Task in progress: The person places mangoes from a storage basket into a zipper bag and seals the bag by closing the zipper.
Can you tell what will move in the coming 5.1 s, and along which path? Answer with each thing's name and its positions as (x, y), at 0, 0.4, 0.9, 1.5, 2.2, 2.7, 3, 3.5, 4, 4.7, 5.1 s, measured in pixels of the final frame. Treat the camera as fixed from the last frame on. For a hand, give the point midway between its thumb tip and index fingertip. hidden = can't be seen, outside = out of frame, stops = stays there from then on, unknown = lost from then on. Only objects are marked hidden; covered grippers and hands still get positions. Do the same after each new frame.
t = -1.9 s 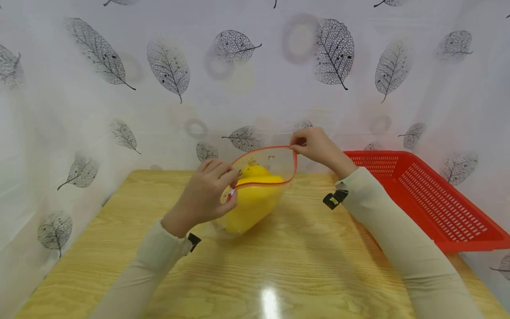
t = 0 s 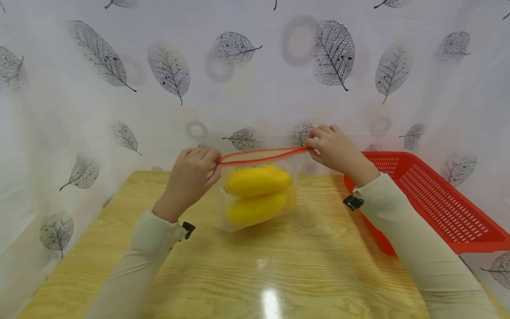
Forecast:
clear zipper bag of yellow mangoes: (259, 190) (259, 189) (259, 189) (258, 189) (256, 193) (255, 194) (255, 196) (255, 197) (256, 198) (253, 199) (251, 201)
left hand: (217, 164) (220, 159) (213, 167) (216, 168) (220, 174) (219, 175) (220, 178) (225, 178) (228, 174) (224, 176) (223, 176)
right hand: (308, 149) (308, 148) (307, 148) (310, 152) (262, 160) (228, 173) (228, 175) (233, 177) (233, 175) (242, 175) (240, 176)

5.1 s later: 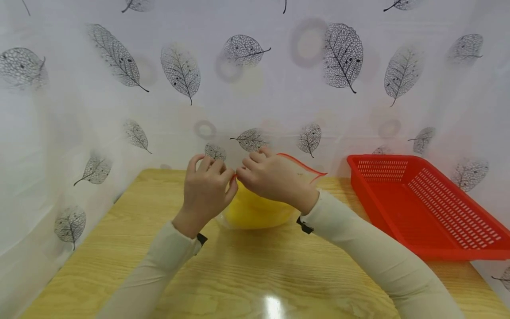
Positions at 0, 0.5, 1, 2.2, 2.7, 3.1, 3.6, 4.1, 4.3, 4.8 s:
left hand: (230, 175) (231, 178) (228, 177) (234, 182) (234, 183) (233, 184) stops
right hand: (247, 174) (251, 177) (257, 176) (258, 183) (263, 184) (266, 184) (270, 183) (273, 184) (274, 184) (279, 184)

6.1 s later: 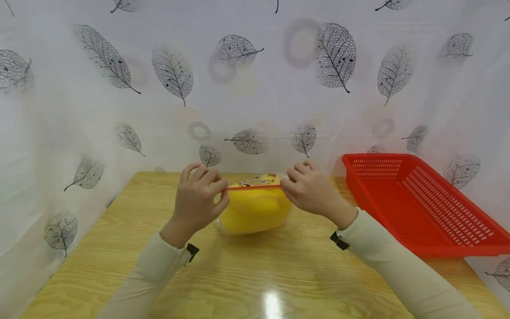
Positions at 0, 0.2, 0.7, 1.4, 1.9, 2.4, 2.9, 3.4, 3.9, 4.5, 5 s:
left hand: (224, 189) (223, 189) (223, 190) (222, 190) (221, 190) (220, 190) (217, 191) (215, 192) (213, 194) (218, 203) (236, 211)
right hand: (284, 185) (285, 185) (287, 185) (293, 184) (297, 184) (300, 184) (305, 185) (310, 183) (312, 183) (314, 184) (315, 179)

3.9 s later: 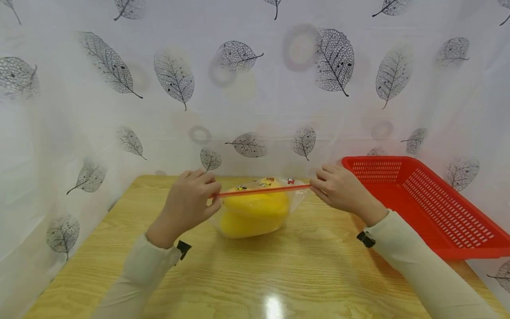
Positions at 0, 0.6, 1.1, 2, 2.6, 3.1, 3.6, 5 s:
clear zipper bag of yellow mangoes: (256, 207) (257, 209) (263, 210) (271, 215) (279, 224) (280, 230) (282, 231) (226, 200)
left hand: (214, 197) (219, 205) (237, 213) (270, 238) (271, 242) (235, 211) (240, 222) (187, 193)
right hand: (311, 186) (314, 187) (315, 182) (310, 213) (322, 216) (328, 218) (330, 219) (271, 188)

